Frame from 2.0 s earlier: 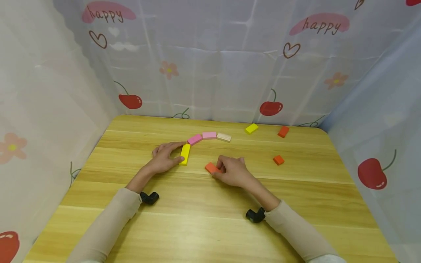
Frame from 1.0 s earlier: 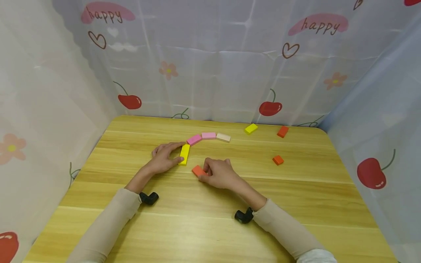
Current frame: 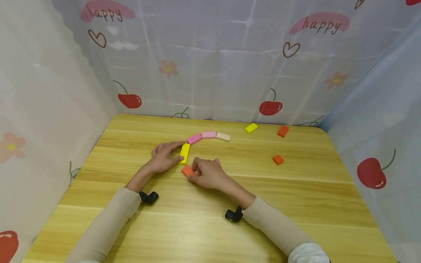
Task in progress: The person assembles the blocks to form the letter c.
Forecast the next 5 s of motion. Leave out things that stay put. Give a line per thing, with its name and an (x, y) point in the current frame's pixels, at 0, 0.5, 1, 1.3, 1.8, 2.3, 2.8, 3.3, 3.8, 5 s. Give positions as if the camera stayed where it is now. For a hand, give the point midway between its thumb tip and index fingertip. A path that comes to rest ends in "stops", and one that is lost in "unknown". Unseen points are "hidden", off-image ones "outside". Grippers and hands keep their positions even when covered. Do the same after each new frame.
right hand: (193, 175) (191, 174) (189, 174) (189, 173) (193, 169) (220, 161) (244, 144) (255, 132) (255, 125) (256, 132)

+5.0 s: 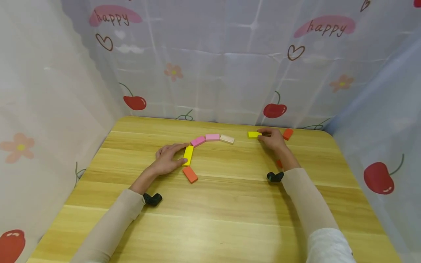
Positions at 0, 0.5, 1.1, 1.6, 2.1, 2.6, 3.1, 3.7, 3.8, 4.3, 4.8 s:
yellow rectangular block: (255, 134) (255, 139) (254, 144) (252, 150) (250, 156) (245, 163) (241, 169) (233, 175) (232, 176) (226, 179) (218, 181)
right hand: (260, 134) (261, 139) (260, 144) (257, 150) (255, 156) (251, 165) (246, 171) (238, 178) (237, 179) (230, 182) (223, 184)

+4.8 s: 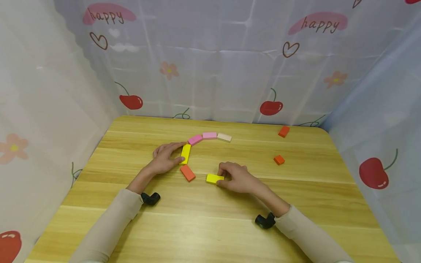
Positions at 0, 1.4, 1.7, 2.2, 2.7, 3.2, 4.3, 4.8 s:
yellow rectangular block: (215, 179) (204, 182) stops
right hand: (220, 182) (208, 184) (208, 184) (207, 184) (214, 178) (243, 158) (285, 128) (287, 132)

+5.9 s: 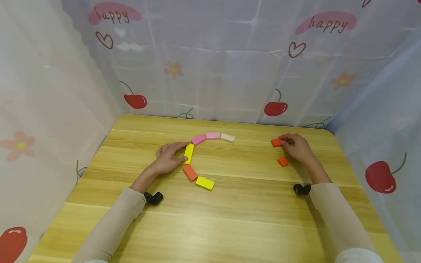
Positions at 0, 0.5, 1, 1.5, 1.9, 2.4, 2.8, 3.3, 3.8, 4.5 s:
red-orange rectangular block: (278, 142) (274, 146) (270, 150) (266, 154) (264, 156) (259, 161) (256, 165) (252, 169) (248, 172) (238, 176)
right hand: (282, 140) (279, 144) (275, 148) (271, 152) (268, 155) (263, 159) (259, 163) (256, 168) (251, 171) (241, 176)

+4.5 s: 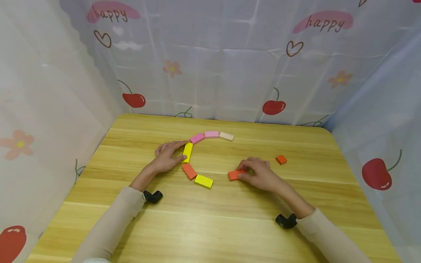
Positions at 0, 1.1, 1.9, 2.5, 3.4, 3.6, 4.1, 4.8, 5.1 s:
red-orange rectangular block: (236, 175) (226, 181) stops
right hand: (239, 175) (228, 181) (226, 183) (225, 183) (262, 167) (270, 162) (280, 156) (282, 158) (281, 159)

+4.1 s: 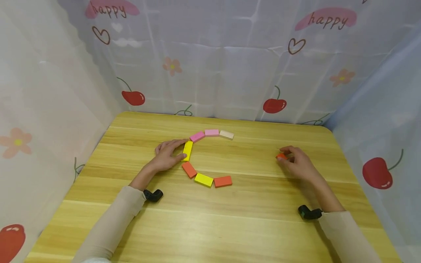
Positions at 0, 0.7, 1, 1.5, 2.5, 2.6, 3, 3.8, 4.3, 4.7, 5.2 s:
small orange square block: (281, 156) (281, 157) (280, 157) (274, 159) (264, 164) (262, 164) (258, 166) (250, 169) (244, 172) (241, 174) (237, 175)
right hand: (280, 155) (283, 157) (282, 158) (278, 158) (267, 161) (266, 162) (261, 163) (252, 167) (246, 169) (243, 171) (239, 172)

